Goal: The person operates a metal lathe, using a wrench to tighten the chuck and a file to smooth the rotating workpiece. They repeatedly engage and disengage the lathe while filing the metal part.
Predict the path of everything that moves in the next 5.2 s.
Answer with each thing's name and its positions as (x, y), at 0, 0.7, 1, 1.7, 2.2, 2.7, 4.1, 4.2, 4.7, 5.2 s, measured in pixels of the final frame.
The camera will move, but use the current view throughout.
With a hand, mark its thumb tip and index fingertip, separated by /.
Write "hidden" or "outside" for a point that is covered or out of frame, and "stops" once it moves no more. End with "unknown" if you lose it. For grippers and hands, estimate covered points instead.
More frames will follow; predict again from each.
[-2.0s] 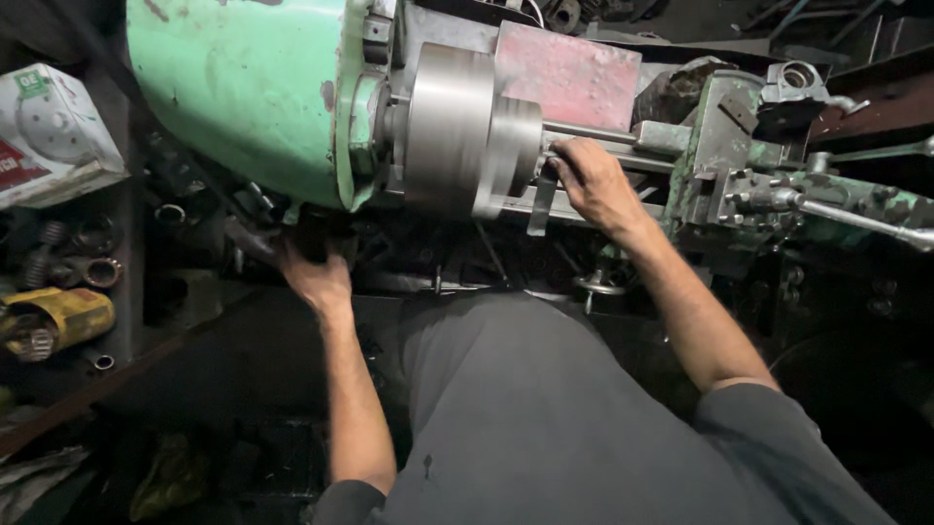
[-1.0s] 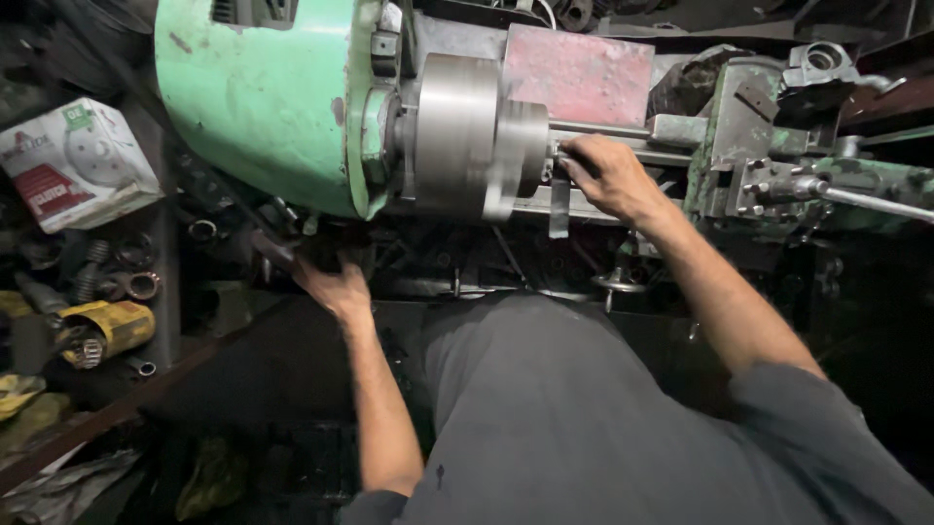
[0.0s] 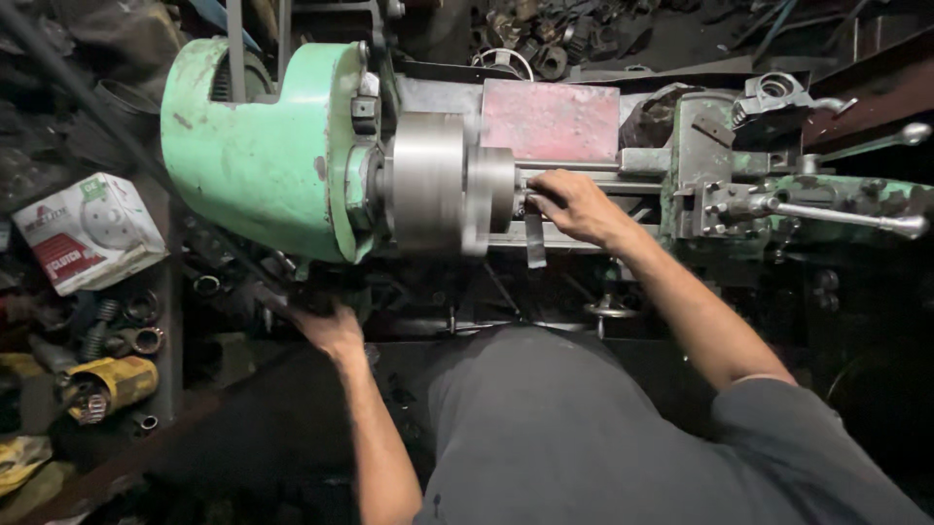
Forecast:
left hand: (340, 293)/(299, 289) (325, 293)/(259, 289) (329, 294)/(276, 297) (333, 291)/(303, 286) (333, 296)/(277, 292) (332, 301)/(266, 300) (328, 290)/(262, 291) (326, 291)/(279, 283) (329, 289)/(262, 293) (326, 286)/(268, 284)

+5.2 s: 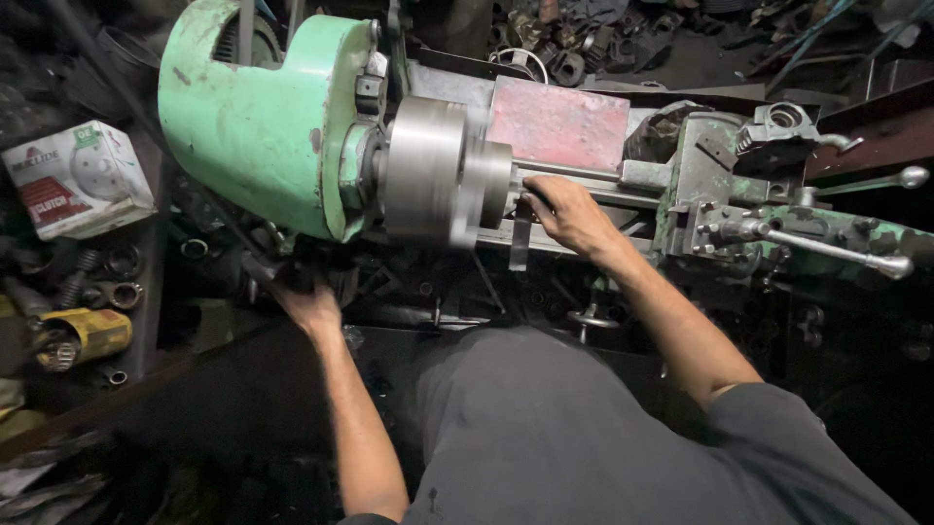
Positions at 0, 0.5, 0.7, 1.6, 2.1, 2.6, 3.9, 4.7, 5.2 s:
narrow emery cloth strip: (521, 238) (524, 237) (524, 236) (531, 237) (532, 235) (527, 233) (533, 236) (548, 246) (524, 289)
long black lathe control lever: (190, 184) (189, 188) (188, 185) (186, 189) (187, 190) (188, 190) (190, 192) (192, 194) (216, 209)
left hand: (316, 261)/(257, 253) (305, 269)/(244, 261) (314, 271)/(246, 261) (304, 262)/(243, 258) (313, 271)/(246, 266) (316, 270)/(252, 259) (313, 264)/(285, 260) (306, 267)/(248, 260) (505, 328)/(490, 289)
right hand: (525, 200)/(526, 181) (530, 201)/(527, 184) (527, 200)/(525, 182) (531, 199)/(530, 185) (532, 200)/(531, 183) (531, 202)/(530, 184) (533, 202)/(529, 185) (546, 212)/(545, 197) (536, 290)/(539, 270)

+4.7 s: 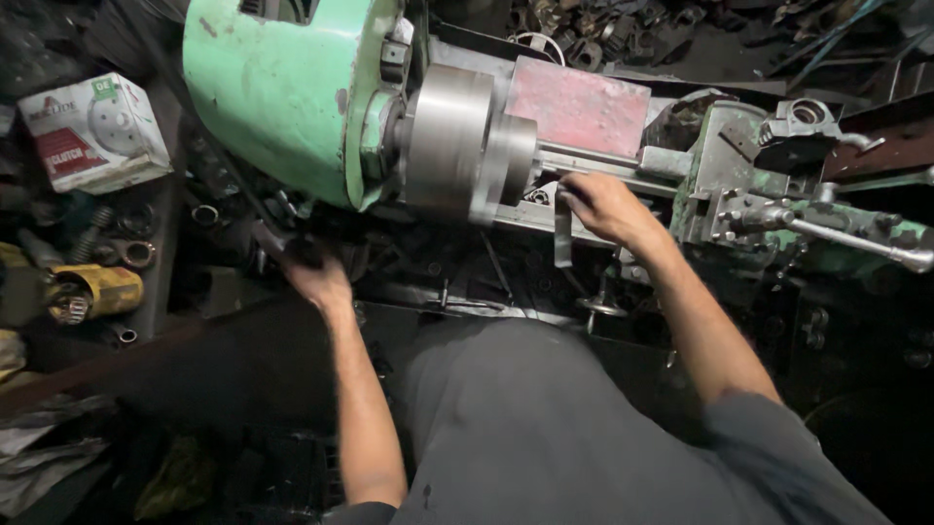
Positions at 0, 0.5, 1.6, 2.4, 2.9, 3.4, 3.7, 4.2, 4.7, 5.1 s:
narrow emery cloth strip: (562, 232) (536, 274) (560, 272) (522, 272) (569, 211) (560, 190) stops
long black lathe control lever: (209, 153) (232, 170) (232, 170) (232, 170) (232, 170) (214, 135) (213, 133) (218, 133) (210, 133) (204, 132)
left hand: (316, 240)/(258, 229) (515, 310)/(504, 270) (542, 303)/(537, 287) (523, 293)/(514, 280) (349, 252)/(326, 248) (348, 241)/(310, 231) (346, 244)/(311, 231) (347, 245)/(313, 236) (344, 246)/(306, 236) (337, 248)/(298, 240)
right hand: (562, 198)/(562, 182) (547, 276)/(552, 255) (568, 273)/(589, 264) (530, 277)/(527, 263) (582, 202)/(579, 185) (558, 171)/(558, 159) stops

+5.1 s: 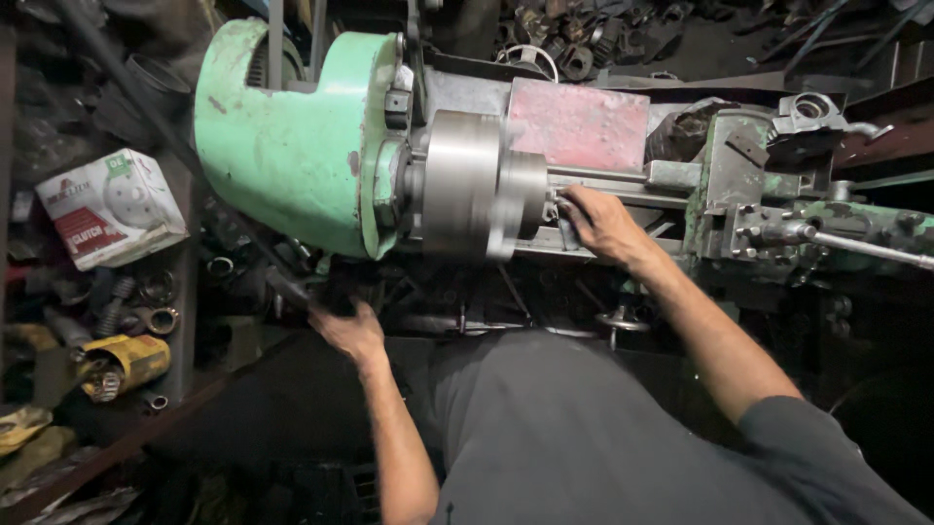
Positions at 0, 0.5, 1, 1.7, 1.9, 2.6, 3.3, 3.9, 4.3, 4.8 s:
narrow emery cloth strip: (566, 227) (564, 228) (564, 223) (531, 301) hidden hidden hidden hidden hidden hidden
long black lathe control lever: (217, 204) (224, 215) (225, 218) (247, 220) stops
left hand: (352, 293)/(314, 289) (351, 295)/(315, 293) (359, 292)/(309, 294) (345, 299)/(310, 287) (326, 292)/(293, 287) (337, 282)/(303, 287) (341, 288)/(311, 287) (339, 289)/(309, 285) (343, 288)/(322, 285) (375, 297)/(323, 278)
right hand: (563, 207)/(560, 196) (563, 208)/(556, 193) (564, 207)/(560, 194) (524, 297)/(518, 286) (476, 287)/(486, 282) (434, 300)/(422, 293) (461, 281)/(453, 271) (425, 278)/(405, 267) (444, 276)/(431, 250) (447, 338)/(439, 298)

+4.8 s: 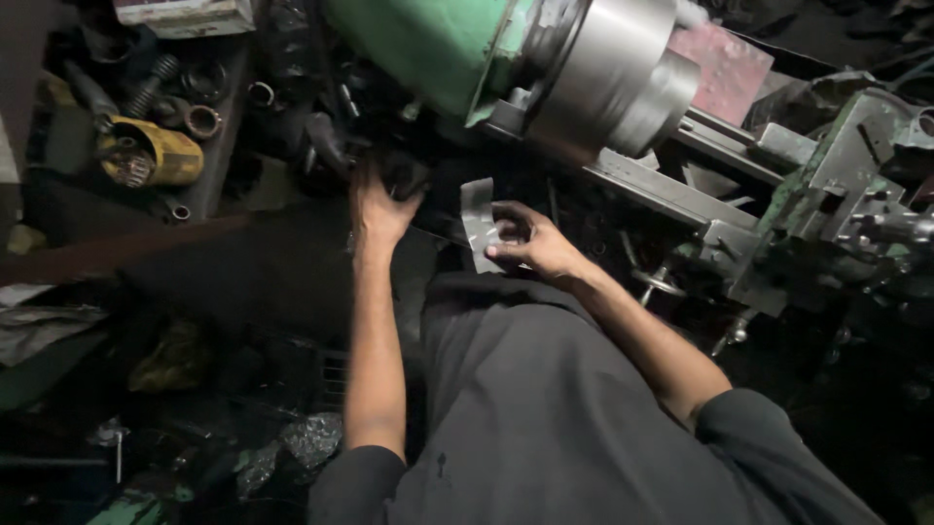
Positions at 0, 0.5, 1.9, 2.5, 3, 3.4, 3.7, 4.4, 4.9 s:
wide emery cloth strip: (479, 223) hidden (550, 257) (677, 184) (667, 195) (669, 191) (676, 197) (668, 193) (664, 190)
long black lathe control lever: (318, 51) (318, 51) hidden (302, 36) (300, 30) (309, 23) (308, 26) (305, 24) (301, 23)
left hand: (424, 188)/(379, 147) (418, 195)/(370, 149) (419, 196)/(385, 155) (425, 184)/(386, 155) (421, 180)/(385, 159) (428, 178)/(394, 161) (430, 173)/(396, 160) (427, 179)/(382, 157) (417, 180)/(375, 159)
right hand: (493, 254)/(491, 212) (457, 226)/(456, 215) (569, 256)/(550, 237) (690, 162)/(698, 144) (676, 146)/(682, 130) (675, 142)/(680, 129) (678, 148)/(683, 136) (675, 145)/(679, 132) (671, 144)/(676, 128)

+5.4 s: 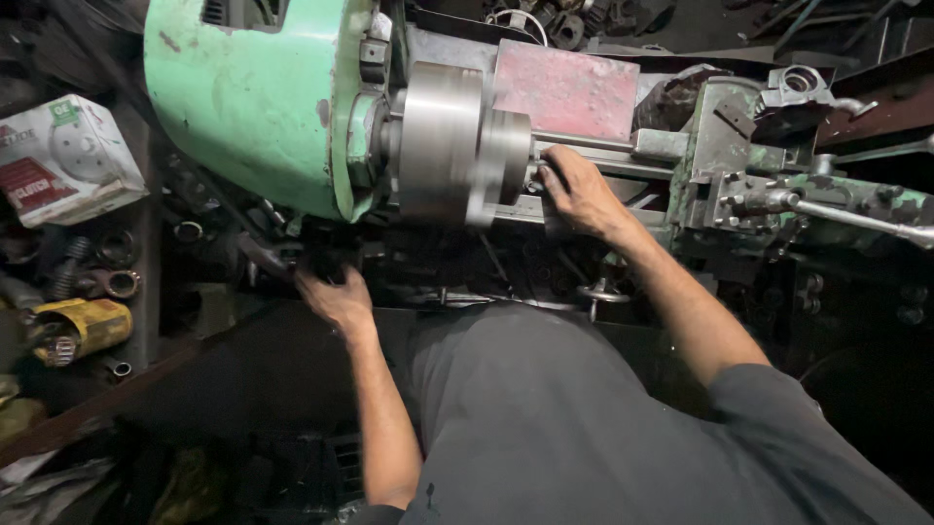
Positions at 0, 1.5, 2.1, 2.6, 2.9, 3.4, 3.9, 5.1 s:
steel lathe chuck: (451, 143) (451, 143) (451, 143) (451, 143) (451, 143) (466, 149) (454, 152) (458, 123)
T-handle chuck wrench: hidden hidden (435, 294) (456, 285) (532, 260) (545, 186) (550, 167) (554, 160)
long black lathe control lever: (190, 175) (206, 195) (206, 183) (184, 159) stops
left hand: (343, 264)/(307, 255) (313, 265)/(276, 251) (272, 255)/(247, 240) (294, 303)/(280, 285) (366, 237)/(374, 220) (468, 57)/(443, 63) (427, 223)/(423, 209) (527, 184)/(519, 173)
right hand: (542, 173)/(543, 158) (464, 237)/(471, 241) (440, 315)/(435, 285) (458, 295)/(456, 273) (529, 264)/(522, 255) (541, 201)/(548, 185) (553, 186)/(558, 166) (645, 83)/(647, 72)

